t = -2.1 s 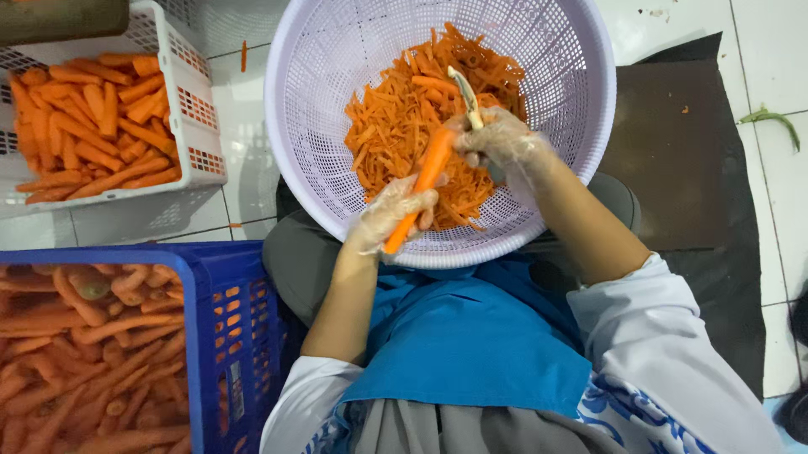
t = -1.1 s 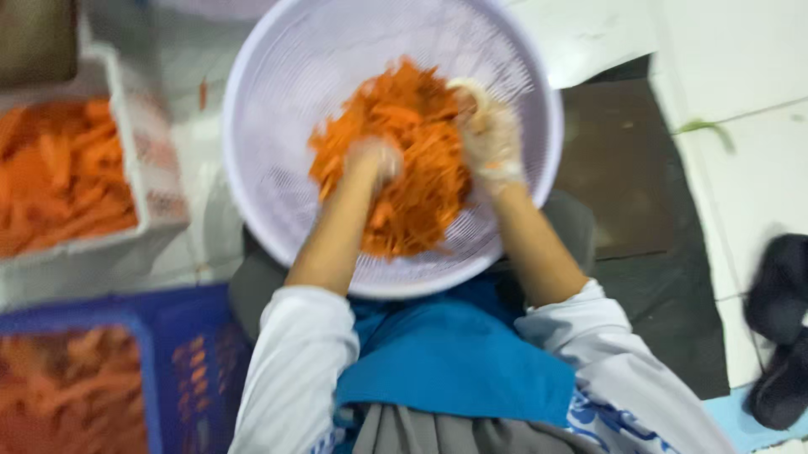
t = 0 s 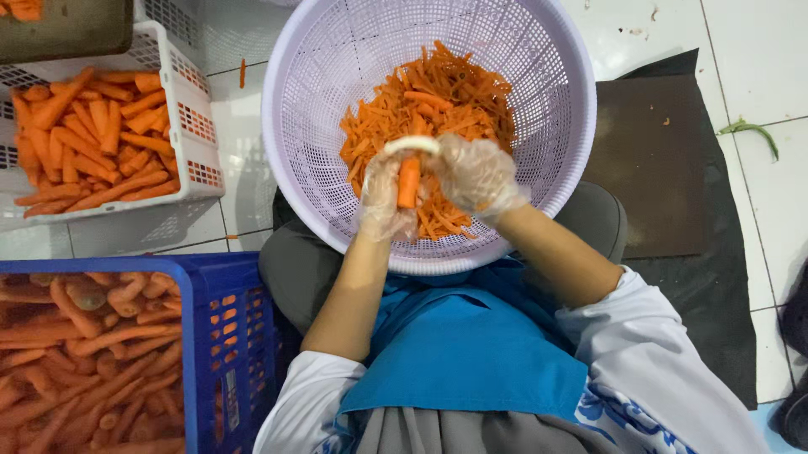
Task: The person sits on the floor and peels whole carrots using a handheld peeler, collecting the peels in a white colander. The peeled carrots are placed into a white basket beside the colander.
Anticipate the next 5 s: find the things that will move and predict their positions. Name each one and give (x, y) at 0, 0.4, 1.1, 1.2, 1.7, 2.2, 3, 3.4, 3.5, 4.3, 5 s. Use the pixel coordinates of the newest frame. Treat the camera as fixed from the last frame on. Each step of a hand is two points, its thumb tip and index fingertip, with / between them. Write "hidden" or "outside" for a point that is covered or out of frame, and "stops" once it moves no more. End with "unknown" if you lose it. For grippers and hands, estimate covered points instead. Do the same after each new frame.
white handheld peeler: (422, 146) (430, 120) (432, 107) (445, 96) (434, 113) (446, 99) (445, 113) (463, 78) (455, 90) (419, 161) (423, 155)
tapered carrot: (409, 177) (407, 164) (418, 175) (422, 160) (407, 159) (411, 157) (409, 157) (420, 160) (430, 168) (412, 158) (417, 154)
left hand: (396, 150)/(412, 142) (384, 147)/(414, 140) (398, 155)/(425, 153) (396, 156)/(422, 161) (385, 158)/(411, 172) (383, 162)/(415, 178) (380, 163)/(415, 170) (391, 166)/(428, 174) (402, 165)/(432, 170) (389, 160)/(417, 171) (391, 163)/(419, 153)
right hand: (426, 150)/(450, 153) (439, 135)/(448, 138) (429, 135)/(429, 138) (431, 127)/(444, 115) (436, 125)/(464, 134) (457, 127)/(468, 136) (445, 129)/(455, 128) (452, 105)/(450, 118) (439, 111)/(436, 120) (433, 160)/(453, 155) (427, 158)/(448, 154)

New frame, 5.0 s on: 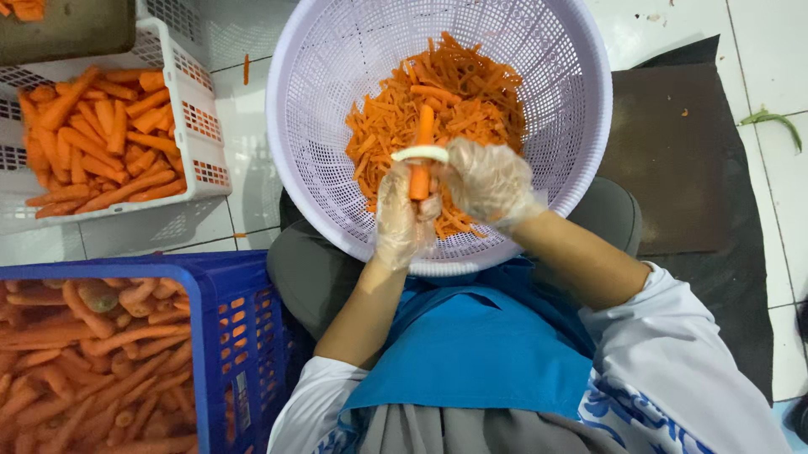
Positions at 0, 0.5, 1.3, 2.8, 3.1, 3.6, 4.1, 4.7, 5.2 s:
white handheld peeler: (429, 154) (430, 140) (485, 75) (458, 96) (428, 154) (491, 78) (460, 89) (474, 81) (463, 92)
tapered carrot: (423, 153) (416, 159) (436, 167) (429, 156) (423, 156) (421, 150) (424, 159) (426, 163) (419, 172)
left hand: (396, 162)/(425, 151) (389, 161)/(419, 174) (409, 165)/(441, 157) (403, 148)/(439, 138) (400, 144)/(432, 160) (401, 141)/(435, 121) (397, 150)/(437, 144) (398, 147)/(434, 125) (396, 154)/(433, 151)
right hand: (433, 156)/(454, 152) (446, 146)/(463, 149) (468, 96)/(464, 115) (465, 116)/(480, 124) (444, 150)/(453, 143) (496, 91)/(499, 102) (469, 108)/(489, 121) (473, 103)/(493, 115) (473, 114)/(480, 113)

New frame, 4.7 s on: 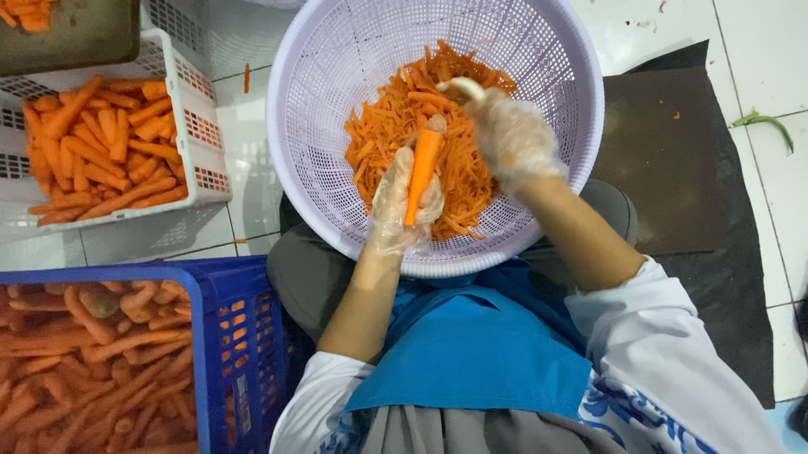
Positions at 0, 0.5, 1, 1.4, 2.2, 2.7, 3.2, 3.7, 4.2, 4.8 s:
white handheld peeler: (468, 88) (458, 99) (447, 121) (492, 68) (432, 156) (450, 125) (503, 79) (461, 104) (524, 106) (516, 82)
tapered carrot: (423, 168) (443, 176) (437, 146) (431, 165) (424, 160) (425, 163) (442, 173) (369, 169) hidden hidden
left hand: (396, 152)/(430, 131) (394, 160)/(430, 157) (392, 131)/(417, 122) (402, 145)/(440, 131) (402, 141)/(426, 125) (407, 146)/(431, 142) (440, 168)/(443, 141) (392, 169)/(399, 155) (148, 93)/(171, 89) (440, 106)/(439, 91)
right hand: (468, 109)/(488, 121) (469, 120)/(476, 119) (459, 135)/(464, 129) (485, 92)/(493, 110) (447, 157)/(464, 152) (458, 138)/(475, 143) (501, 104)/(516, 111) (448, 144)/(444, 131) (503, 134)/(498, 133) (505, 103)/(500, 115)

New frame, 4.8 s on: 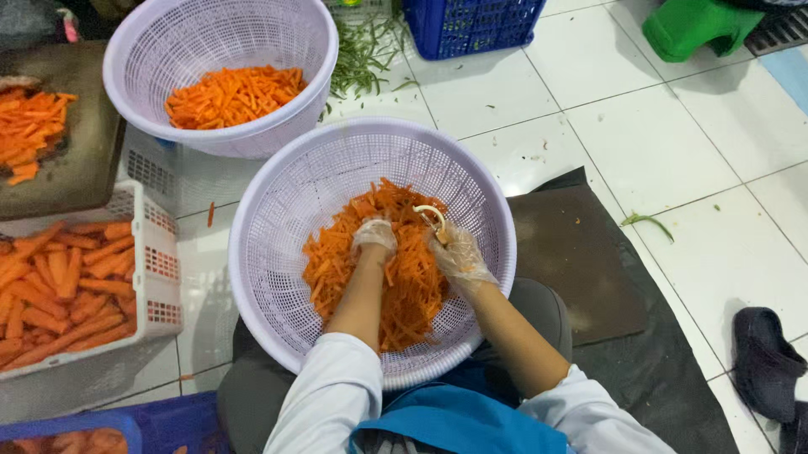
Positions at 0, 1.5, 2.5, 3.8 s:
white handheld peeler: (436, 219) (400, 235) (386, 255) (391, 238)
left hand: (384, 240)/(382, 228) (348, 291)/(378, 282) (352, 289)/(382, 293) (359, 290)/(379, 310)
right hand: (430, 236)/(429, 245) (404, 250)/(414, 261) (395, 266)/(403, 266) (394, 259)/(406, 263)

